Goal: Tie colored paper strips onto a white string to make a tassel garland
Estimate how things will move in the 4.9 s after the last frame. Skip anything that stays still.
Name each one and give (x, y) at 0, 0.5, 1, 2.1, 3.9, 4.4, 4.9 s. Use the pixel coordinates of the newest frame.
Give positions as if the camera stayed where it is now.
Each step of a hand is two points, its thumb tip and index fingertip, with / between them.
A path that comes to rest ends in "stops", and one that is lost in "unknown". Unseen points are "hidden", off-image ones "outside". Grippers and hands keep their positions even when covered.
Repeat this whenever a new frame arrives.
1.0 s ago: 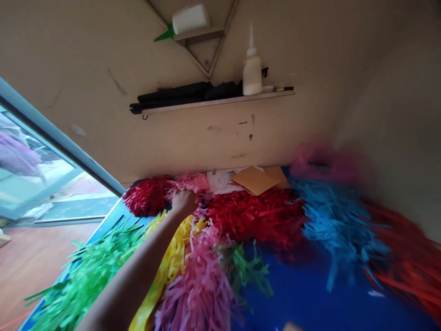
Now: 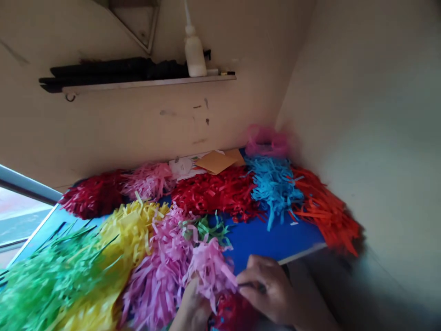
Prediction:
pink paper tassel: (181, 236) (239, 314) (237, 303) (231, 306) outside (214, 324) (214, 324)
yellow fringed paper sheet: hidden hidden hidden hidden hidden (117, 235) (97, 220)
white string with needle: (248, 285) (240, 285) (247, 253) (243, 263) (256, 256) (238, 268) (238, 261)
right hand: (240, 283)/(236, 281) (234, 279)/(234, 287) (231, 266)/(231, 275) (233, 270)/(234, 280) (249, 268)/(248, 276) (237, 276)/(239, 294) (234, 267)/(235, 281)

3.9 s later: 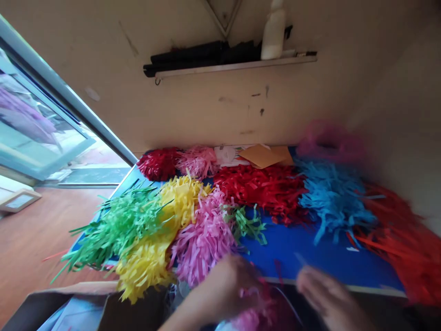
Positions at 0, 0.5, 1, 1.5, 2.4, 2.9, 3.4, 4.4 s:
pink paper tassel: (247, 314) (246, 298) stops
yellow fringed paper sheet: hidden (175, 197) (166, 180) (201, 206) (199, 221) (171, 209) (175, 217) (113, 152)
white string with needle: (302, 262) (281, 265) (280, 258) (220, 202) (220, 219) hidden hidden (190, 213)
left hand: (247, 272)/(243, 269) (168, 174)/(169, 172) (150, 163)/(150, 166) (214, 211)/(208, 213) (189, 210)/(186, 216) (167, 194)/(167, 198) (175, 203)/(175, 206) (109, 126)/(117, 129)
right hand: (293, 271)/(287, 277) (281, 273)/(277, 290) (276, 262)/(272, 276) (214, 218)/(216, 207) (213, 227)/(211, 228) (211, 242)/(209, 247) (182, 238)/(182, 217) (175, 225)/(181, 208)

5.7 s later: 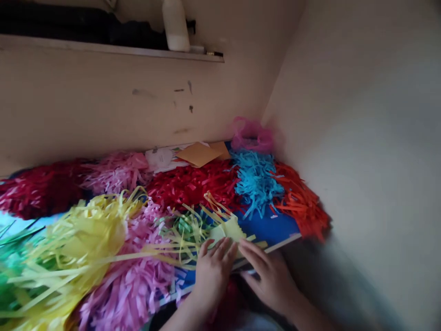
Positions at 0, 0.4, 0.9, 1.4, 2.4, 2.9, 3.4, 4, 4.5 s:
yellow fringed paper sheet: (224, 234) (225, 239) (221, 252) (221, 249) (216, 246) (216, 243) (216, 240) (216, 234) (215, 234)
white string with needle: hidden hidden (242, 269) (256, 265) (234, 247) (227, 240) (227, 236) (231, 244) hidden
left hand: (228, 255)/(237, 246) (215, 247)/(225, 242) (211, 267)/(218, 267) (204, 279)/(206, 257) (205, 252)/(209, 257) (204, 239)/(204, 246) (204, 238)/(207, 238) (207, 244)/(212, 246) (202, 244)/(208, 245)
right hand: (253, 265)/(241, 246) (244, 238)/(234, 237) (244, 258)/(234, 263) (251, 250)/(238, 247) (231, 239)/(229, 241) (229, 234)/(229, 236) (228, 231)/(230, 231) (231, 231)/(225, 232) (223, 237)/(218, 237)

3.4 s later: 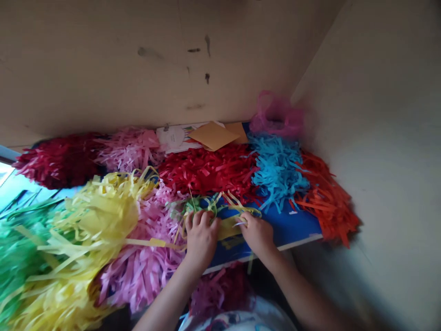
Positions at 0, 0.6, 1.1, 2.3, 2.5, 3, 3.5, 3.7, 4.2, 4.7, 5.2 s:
yellow fringed paper sheet: (228, 227) (228, 222) (227, 223) (227, 233) (225, 236) (228, 239) (230, 241) (230, 241) (227, 237) (227, 237) (221, 236)
white string with needle: (239, 224) (244, 234) hidden (246, 234) (239, 244) (242, 248) (245, 252) (246, 254) (243, 237) (238, 247) (238, 245)
left hand: (216, 225)/(219, 224) (219, 232)/(224, 234) (214, 231)/(220, 232) (212, 238)/(212, 242) (212, 244)/(215, 244) (212, 249)/(219, 248) (215, 254)/(223, 248) (214, 251)/(221, 250) (214, 237)/(213, 243) (217, 241)/(222, 240) (208, 254)/(218, 244)
right hand: (240, 219)/(242, 219) (245, 221)/(238, 220) (236, 226)/(231, 226) (241, 233)/(241, 226) (238, 241)/(235, 238) (238, 245)/(238, 249) (242, 245)/(240, 248) (243, 244)/(240, 247) (241, 231)/(244, 236) (237, 241)/(237, 242) (235, 237)/(236, 239)

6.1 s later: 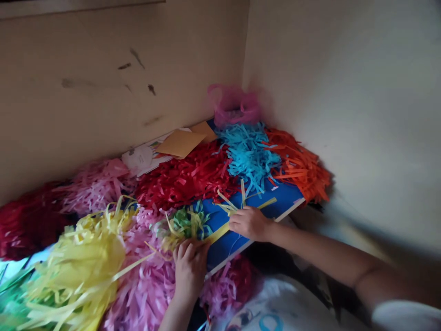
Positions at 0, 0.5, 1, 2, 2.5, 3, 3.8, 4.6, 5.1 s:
yellow fringed paper sheet: (217, 234) (219, 233) (220, 231) (219, 234) (221, 239) (239, 278) (233, 282) (240, 290) (242, 288)
white string with needle: (231, 244) (235, 224) (231, 240) (232, 224) (235, 243) (250, 248) (248, 240) (244, 244) (232, 244)
left hand: (206, 246)/(211, 242) (204, 241)/(205, 246) (207, 243)/(215, 236) (207, 239)/(207, 241) (212, 246)/(220, 241) (222, 275)/(230, 265) (220, 268)/(222, 264) (215, 272)/(225, 259) (211, 278)/(219, 267)
right hand: (229, 226)/(233, 228) (231, 220)/(235, 220) (228, 226)/(232, 228) (230, 224)/(230, 226) (231, 240)/(235, 243) (232, 274)/(235, 270) (230, 255)/(232, 248) (228, 269)/(228, 252) (228, 275)/(226, 261)

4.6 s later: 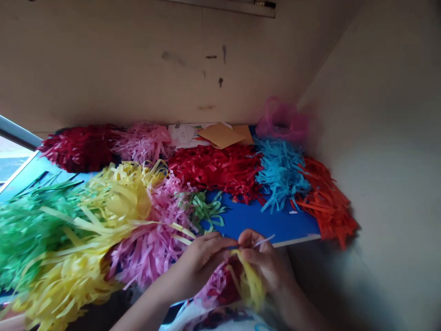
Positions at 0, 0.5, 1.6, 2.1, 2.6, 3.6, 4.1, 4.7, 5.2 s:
yellow fringed paper sheet: (248, 278) (250, 277) (236, 273) (219, 267) (216, 264) (217, 265) (214, 274) (210, 281) (214, 273)
white string with needle: (262, 242) (250, 237) (269, 261) (255, 230) (259, 231) (268, 244) (258, 254) (257, 251) (259, 260)
left hand: (230, 252)/(241, 246) (223, 255)/(231, 250) (230, 262)/(239, 258) (205, 262)/(208, 257) (217, 248)/(219, 249) (221, 244)/(223, 244) (219, 247)/(221, 249) (224, 263)/(222, 248) (217, 256)/(218, 249)
right hand: (243, 255)/(241, 242) (243, 259)/(238, 249) (234, 254)/(238, 258) (263, 192)/(260, 191) (268, 194)/(266, 193) (242, 234)/(237, 232) (227, 246)/(225, 247) (224, 259)/(224, 256) (224, 257)/(223, 248)

